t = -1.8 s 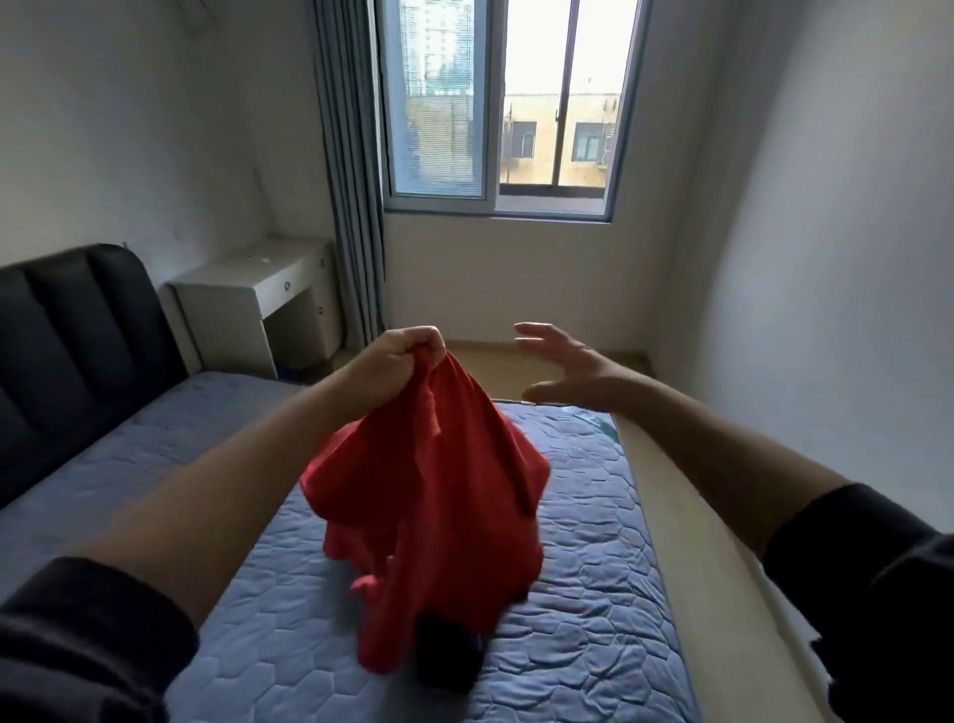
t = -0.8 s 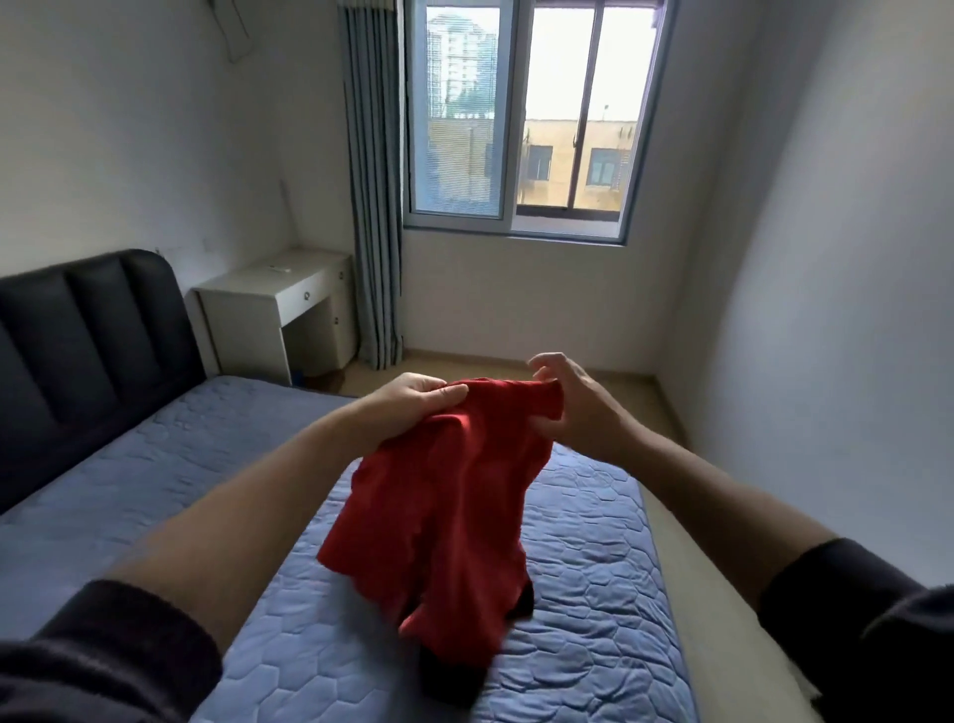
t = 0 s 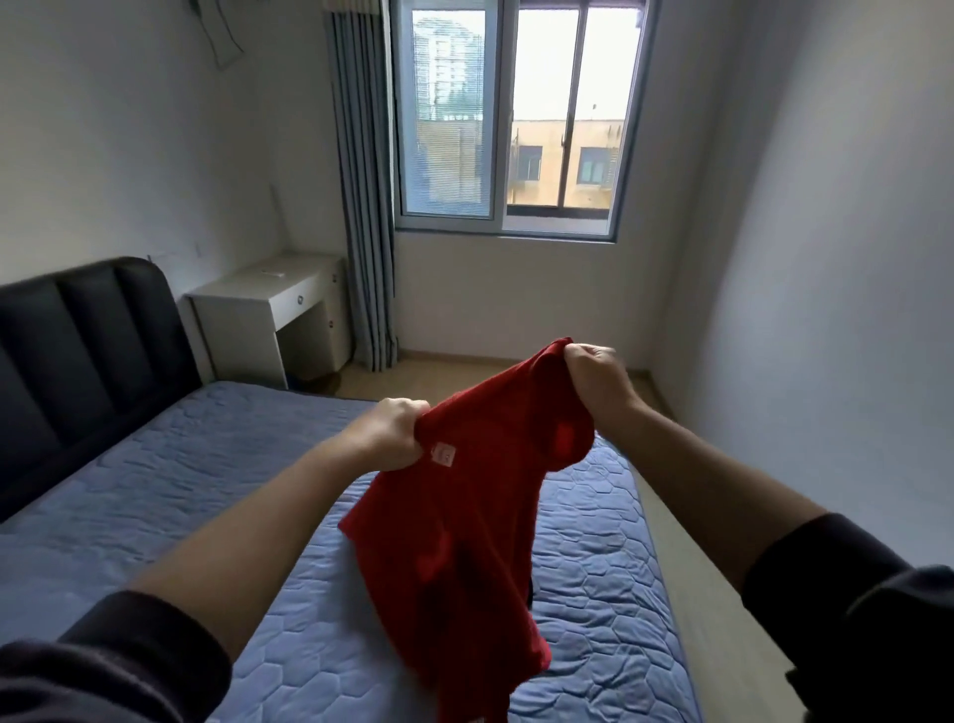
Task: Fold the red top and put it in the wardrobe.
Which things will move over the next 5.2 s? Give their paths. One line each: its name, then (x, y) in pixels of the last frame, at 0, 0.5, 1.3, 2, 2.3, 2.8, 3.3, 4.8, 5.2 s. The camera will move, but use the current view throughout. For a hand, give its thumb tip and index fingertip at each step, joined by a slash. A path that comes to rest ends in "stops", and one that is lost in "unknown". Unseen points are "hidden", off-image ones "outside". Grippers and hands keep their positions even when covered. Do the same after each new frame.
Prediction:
red polo shirt: (462, 514) (495, 503) (550, 518) (627, 524) (586, 572) (586, 555) (584, 593) outside outside
left hand: (425, 448)/(436, 437) (435, 417)/(430, 423) (477, 461)/(477, 445) (514, 446)/(526, 448) (511, 420)/(517, 438) (498, 475)/(513, 425) (588, 539)/(567, 503) (510, 615)/(509, 628) (508, 641)/(505, 632)
right hand: (566, 356)/(570, 373) (644, 398)/(629, 404) (554, 393)/(539, 387) (731, 416)/(720, 417) (739, 464)/(712, 464) (739, 489)/(732, 503) (885, 512)/(831, 498) (670, 626)/(665, 638) (615, 666)/(612, 651)

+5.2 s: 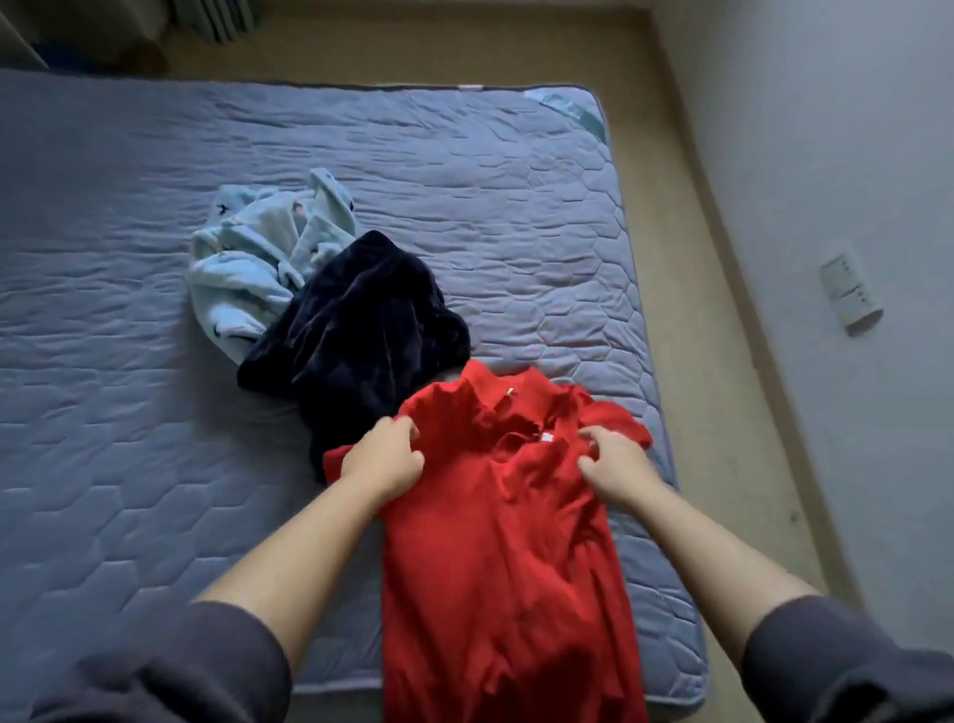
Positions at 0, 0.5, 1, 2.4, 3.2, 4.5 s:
red polo shirt: (507, 552) (497, 515) (497, 515) (505, 499) (463, 478) (500, 479)
dark navy fleece garment: (362, 335) (362, 335) (319, 349) (174, 381) (174, 381) hidden
left hand: (416, 449)/(415, 432) (383, 432)/(372, 402) (284, 379)/(280, 367) (363, 449)/(347, 416) (333, 421)/(313, 442) (509, 380)/(494, 389)
right hand: (582, 460)/(579, 435) (476, 477)/(471, 457) (361, 372)/(395, 344) (507, 432)/(500, 414) (463, 351)/(467, 349) (583, 402)/(595, 389)

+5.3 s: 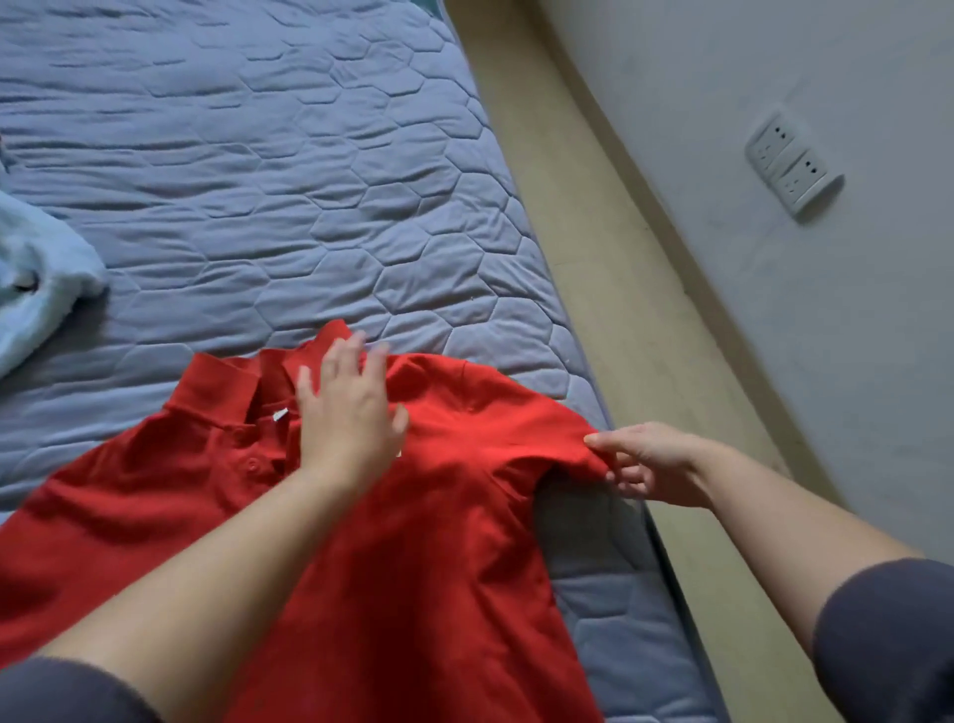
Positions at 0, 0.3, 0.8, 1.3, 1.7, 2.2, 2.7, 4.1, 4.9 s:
red polo shirt: (373, 559) (394, 573) (404, 577) (412, 556) (415, 559) (328, 562) (394, 592) (327, 613) (367, 617)
left hand: (405, 401)/(383, 337) (459, 472)/(454, 412) (468, 470)/(452, 413) (502, 397)/(506, 357) (519, 392)/(500, 342) (478, 517)/(459, 440) (495, 348)/(504, 403) outside (137, 553)/(128, 544)
right hand: (576, 452)/(583, 451) (582, 366)/(589, 370) (589, 430)/(599, 435) (553, 476)/(562, 468) (575, 442)/(593, 446) (562, 477)/(573, 478) (500, 531)/(459, 469) outside (313, 613)/(287, 627)

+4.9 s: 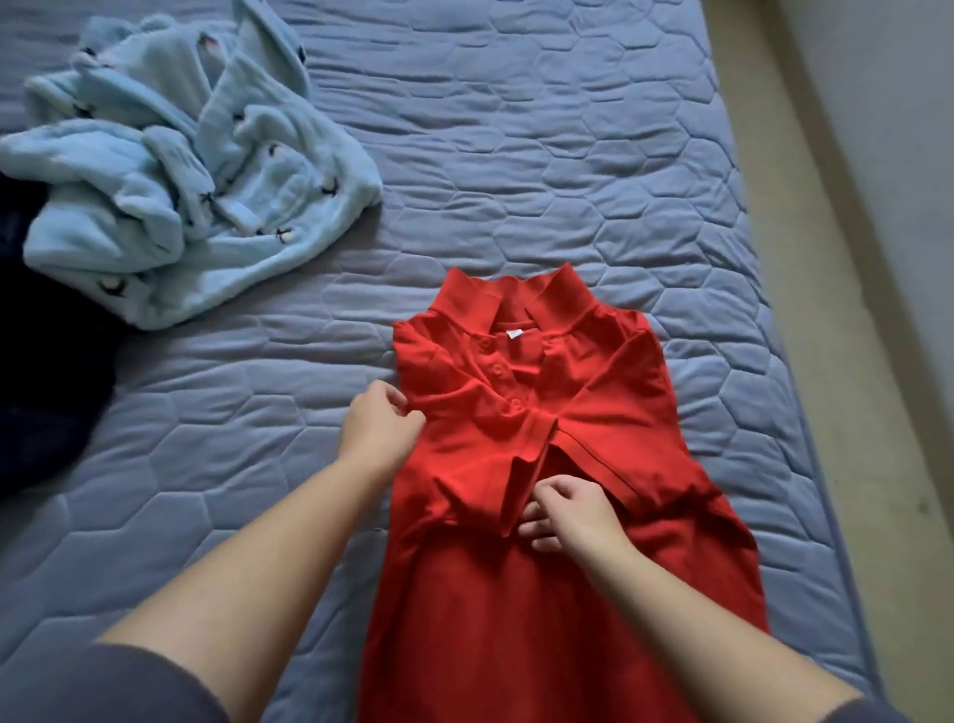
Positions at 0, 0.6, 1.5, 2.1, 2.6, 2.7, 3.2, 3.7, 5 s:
red polo shirt: (552, 514) (550, 489) (553, 516) (542, 504) (548, 504) (548, 504) (548, 504) (569, 499) (543, 571)
left hand: (414, 415)/(405, 407) (424, 329)/(415, 306) (432, 518)/(407, 494) (394, 571)/(376, 559) (384, 568)/(390, 510) (416, 562)/(410, 525) (622, 370)/(609, 338) (636, 321)/(629, 335) (407, 697)/(368, 612)
right hand: (539, 494)/(526, 498) (538, 383)/(540, 383) (444, 383)/(455, 351) (379, 340)/(401, 355) (455, 340)/(447, 337) (533, 336)/(519, 334) (678, 420)/(679, 396) (707, 507)/(719, 505) (690, 689)/(678, 587)

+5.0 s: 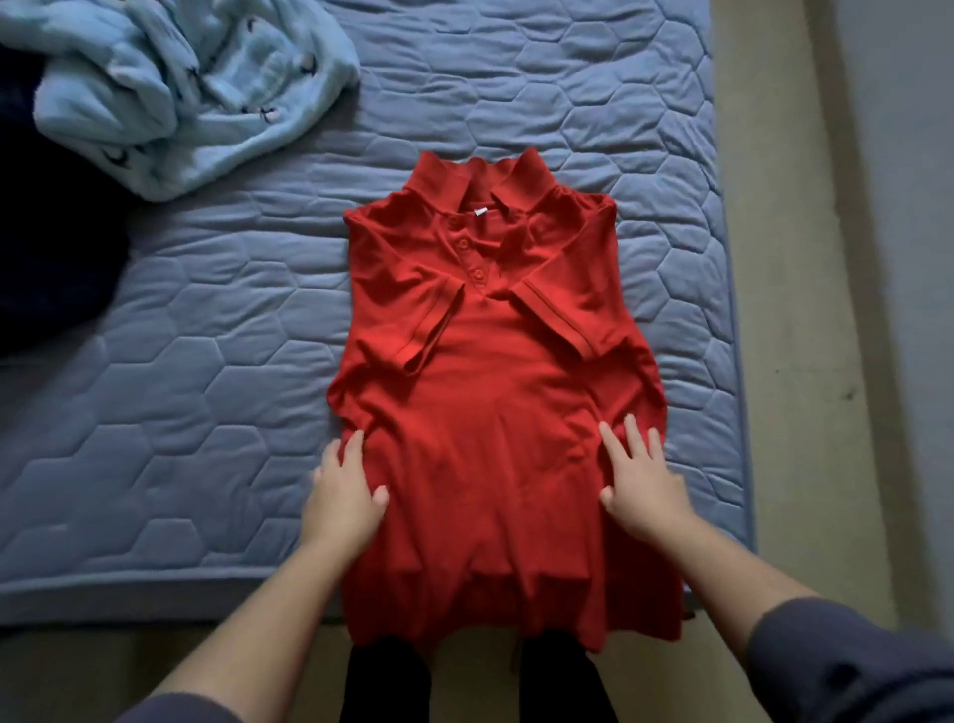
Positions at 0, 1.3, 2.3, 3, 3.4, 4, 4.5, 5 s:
red polo shirt: (496, 410) (502, 293) (490, 296) (493, 289) (500, 291) (484, 278) (498, 269) (473, 286)
left hand: (383, 486)/(353, 430) (284, 237)/(306, 209) (386, 191)/(386, 187) (431, 224)/(411, 183) (392, 185)/(378, 159) (378, 248)/(327, 241) (381, 358)/(373, 355) (382, 358)/(374, 357)
right hand: (602, 489)/(603, 421) (722, 169)/(704, 166) (557, 185)/(566, 172) (555, 172)/(575, 149) (603, 160)/(610, 148) (557, 235)/(568, 182) (450, 290)/(442, 244) (411, 240)/(405, 182)

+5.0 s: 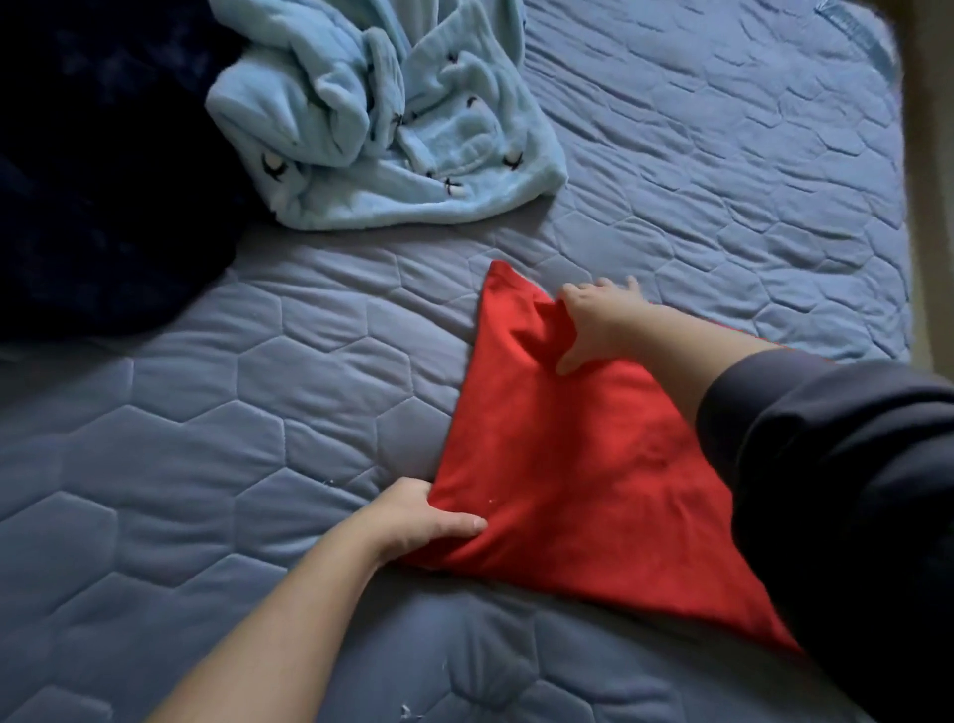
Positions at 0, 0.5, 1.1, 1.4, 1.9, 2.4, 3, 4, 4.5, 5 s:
red polo shirt: (604, 455) (652, 456) outside outside (634, 472) (633, 465) (659, 624) (629, 449) (629, 449) (629, 468)
right hand: (558, 378)/(566, 310) (620, 338)/(636, 302) outside outside (746, 719)/(735, 682) (749, 664)/(701, 636) outside (627, 454)/(651, 399) (640, 499)/(656, 444) (611, 548)/(596, 551)

